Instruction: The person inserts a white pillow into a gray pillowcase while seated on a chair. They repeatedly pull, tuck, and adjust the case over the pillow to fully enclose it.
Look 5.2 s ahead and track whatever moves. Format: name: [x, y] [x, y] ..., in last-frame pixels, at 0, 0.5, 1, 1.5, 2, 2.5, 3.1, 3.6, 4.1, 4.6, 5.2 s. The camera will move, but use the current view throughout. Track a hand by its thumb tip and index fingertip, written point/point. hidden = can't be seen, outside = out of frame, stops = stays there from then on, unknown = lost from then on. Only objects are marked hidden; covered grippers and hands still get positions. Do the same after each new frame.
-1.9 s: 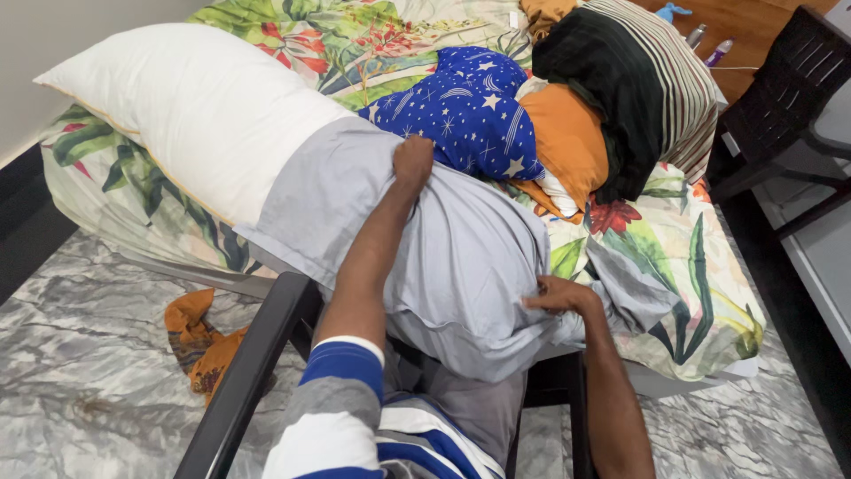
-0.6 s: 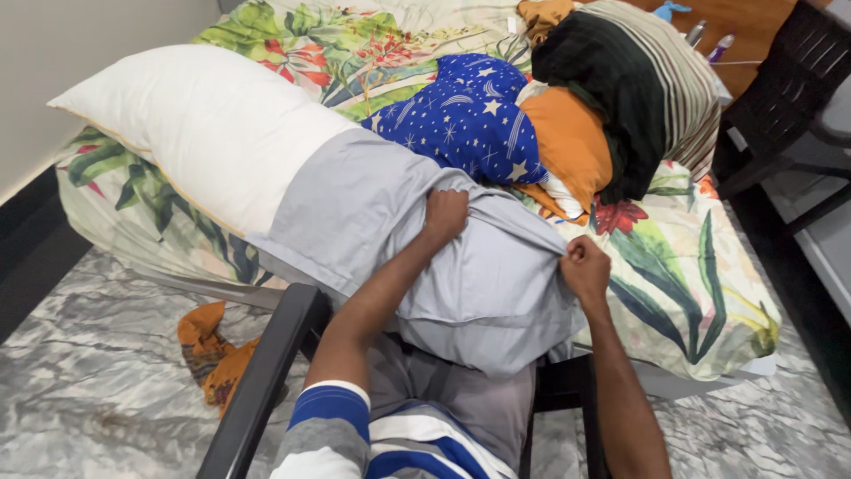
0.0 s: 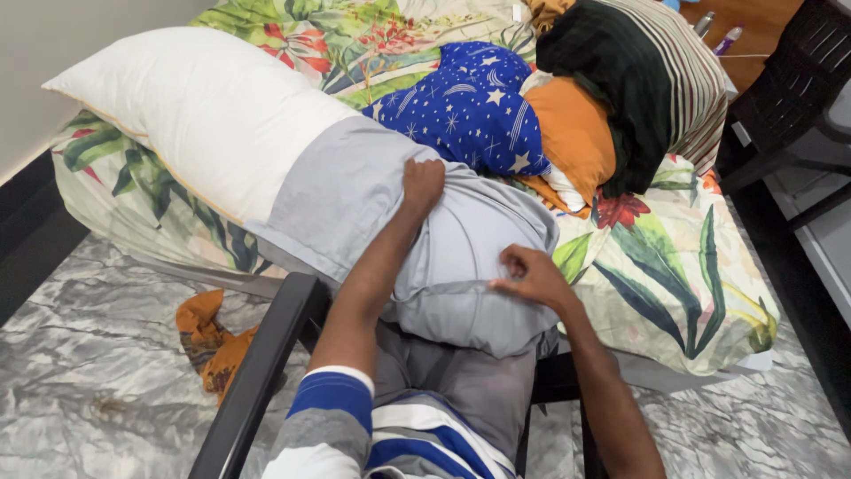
long white pillow: [213, 116] [208, 117] [204, 120] [200, 121] [204, 117] [204, 118] [202, 119] [198, 116] [206, 118] [191, 110] [200, 115]
left hand: [436, 169]/[437, 171] [440, 214]/[420, 196] [405, 198]/[389, 200] [350, 170]/[350, 171] [469, 194]/[465, 194] [437, 173]/[435, 175] [327, 178]/[295, 171] [273, 149]/[273, 151] [382, 129]/[382, 129] [294, 132]/[294, 132] [285, 271]/[290, 202]
right hand: [491, 287]/[505, 264] [418, 330]/[425, 325] [453, 278]/[474, 274] [474, 263]/[488, 248] [472, 265]/[477, 265] [485, 267]/[498, 243] [442, 320]/[450, 310] [443, 331]/[454, 317] [449, 346]/[453, 325] [449, 353]/[442, 304] [449, 304]/[434, 274]

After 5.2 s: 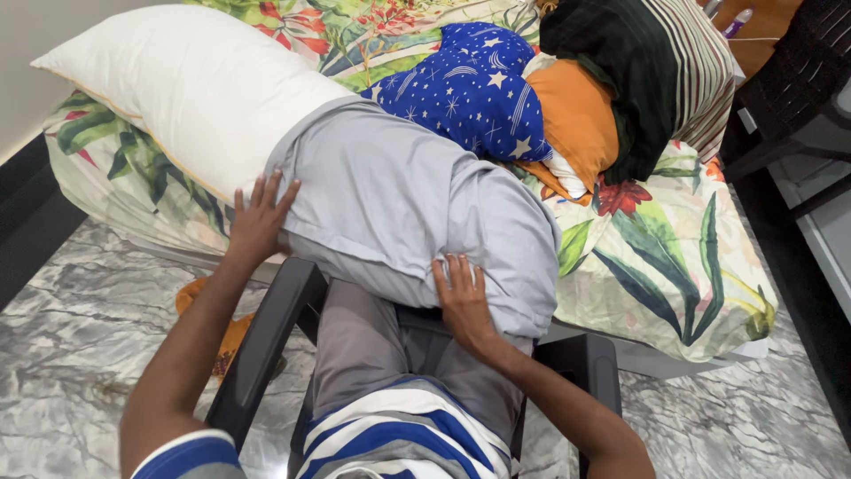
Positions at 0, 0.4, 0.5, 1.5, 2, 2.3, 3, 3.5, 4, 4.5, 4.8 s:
long white pillow: [202, 93] [201, 85] [195, 75] [348, 90] [334, 80] [330, 82] [328, 83] [329, 80] [329, 82] [328, 85] [325, 78]
gray pillowcase: [412, 213] [432, 191] [445, 193] [548, 214] [536, 210] [531, 211] [540, 209] [531, 209] [526, 202] stops
left hand: [287, 254]/[293, 185] [301, 171]/[310, 156] [314, 141]/[320, 125] [453, 161]/[433, 157] [388, 98]/[388, 114] [396, 129]/[388, 136] [427, 73]/[427, 80] [418, 177]/[387, 160] [385, 181]/[380, 191] [372, 179]/[364, 188] [386, 165]/[351, 154]
right hand: [451, 290]/[437, 260] [518, 244]/[505, 222] [560, 220]/[549, 198] [512, 228]/[538, 197] [492, 256]/[523, 211] [505, 242]/[541, 205] [499, 248]/[528, 209] [488, 251]/[517, 210] [499, 246]/[524, 209] [494, 254]/[525, 210] [459, 291]/[471, 229]

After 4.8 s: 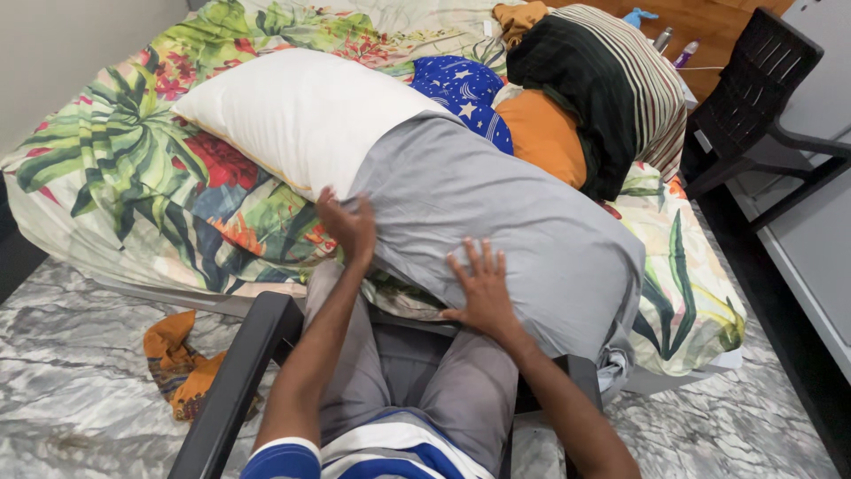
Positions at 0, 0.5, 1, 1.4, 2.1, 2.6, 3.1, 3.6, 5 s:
long white pillow: [300, 117] [300, 121] [299, 119] [316, 112] [309, 111] [311, 121] [234, 110] [214, 250] [234, 239]
gray pillowcase: [499, 226] [490, 232] [490, 236] [503, 228] [496, 228] [501, 227] [551, 194] [529, 248] [523, 237]
left hand: [364, 196]/[329, 187] [418, 203]/[401, 175] [415, 210]/[397, 179] [399, 217]/[381, 185] [369, 204]/[316, 203] [359, 203]/[362, 212] [404, 68]/[402, 96] [387, 135]/[379, 150] [345, 184]/[333, 186]
right hand: [442, 317]/[451, 256] [555, 245]/[591, 227] [517, 248]/[544, 222] [505, 252]/[539, 214] [518, 252]/[559, 219] [493, 284]/[486, 255] [626, 178]/[618, 162] [541, 182]/[544, 176] [409, 242]/[412, 234]

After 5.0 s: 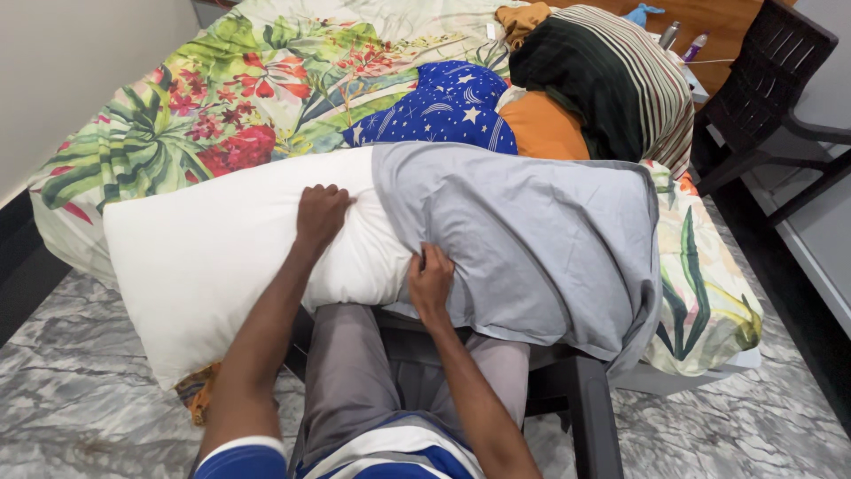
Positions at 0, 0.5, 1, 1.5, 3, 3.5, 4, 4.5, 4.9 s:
long white pillow: [246, 255] [276, 201] [273, 248] [277, 246] [267, 247] [268, 247] [269, 238] [274, 245] [267, 250]
gray pillowcase: [532, 246] [570, 240] [545, 251] [544, 251] [531, 250] [533, 254] [530, 246] [535, 252] [528, 246]
left hand: [353, 199]/[342, 201] [443, 110]/[430, 124] [397, 208]/[385, 187] [432, 204]/[411, 204] [407, 157]/[410, 151] [429, 174]/[420, 145] [481, 192]/[472, 190] [492, 221]/[485, 215] [542, 246]/[521, 230]
right hand: [418, 254]/[421, 246] [505, 183]/[506, 177] [427, 218]/[431, 213] [415, 266]/[438, 240] [511, 217]/[530, 207] [565, 237]/[570, 239] [618, 249]/[636, 259] [615, 279]/[621, 277] [623, 278]/[633, 310]

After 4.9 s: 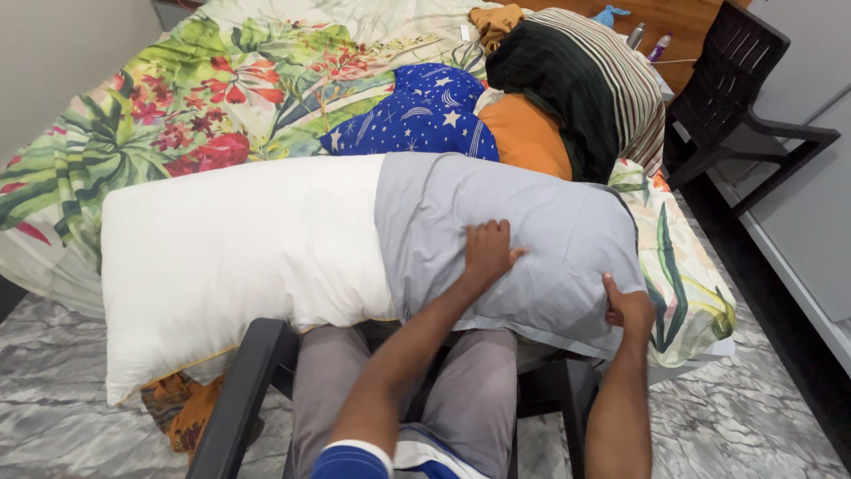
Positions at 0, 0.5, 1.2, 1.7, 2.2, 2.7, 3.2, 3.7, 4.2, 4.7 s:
gray pillowcase: [512, 247] [512, 250] [518, 252] [527, 254] [524, 250] [532, 256] [524, 255] [531, 258] [519, 255] [517, 251]
left hand: [526, 248]/[505, 232] [513, 232]/[505, 240] [493, 205]/[494, 213] [482, 189]/[476, 201] [538, 234]/[525, 221] [490, 211]/[490, 211] [539, 226]/[530, 217] [494, 232]/[489, 234] [489, 246]/[485, 244] [500, 266]/[482, 249]
right hand: [603, 277]/[613, 308] [601, 284]/[611, 298] [594, 286]/[612, 269] [557, 241]/[561, 241] [606, 255]/[617, 257] [607, 282]/[618, 276] [560, 266]/[561, 259] [676, 274]/[672, 285] [627, 249]/[641, 249] [588, 209]/[592, 211]

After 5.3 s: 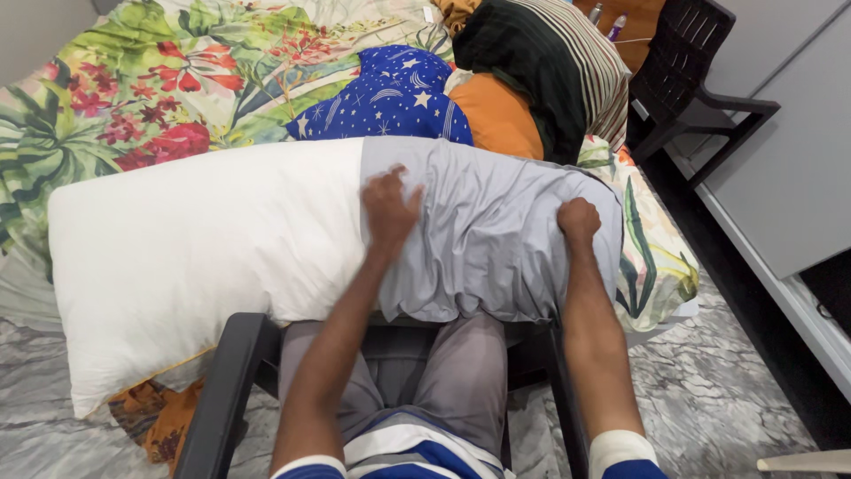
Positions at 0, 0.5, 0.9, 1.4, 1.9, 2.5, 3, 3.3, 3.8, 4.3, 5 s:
long white pillow: [206, 246] [197, 255] [199, 254] [199, 255] [199, 251] [188, 255] [202, 244] [196, 249] stops
left hand: [422, 191]/[402, 171] [383, 199]/[371, 185] [370, 206]/[371, 206] [357, 197]/[361, 204] [390, 195]/[364, 207] [332, 177]/[325, 193] [406, 303]/[397, 299] [347, 304]/[329, 312] [376, 251]/[356, 248] [324, 132]/[324, 144] [377, 156]/[371, 154]
right hand: [563, 198]/[571, 206] [521, 176]/[522, 180] [560, 179]/[573, 176] [465, 171]/[469, 181] [493, 195]/[496, 193] [498, 210]/[514, 194] [520, 199]/[521, 200] [518, 204]/[519, 205] [514, 203]/[517, 205] [515, 207]/[518, 210] [492, 205]/[495, 209]

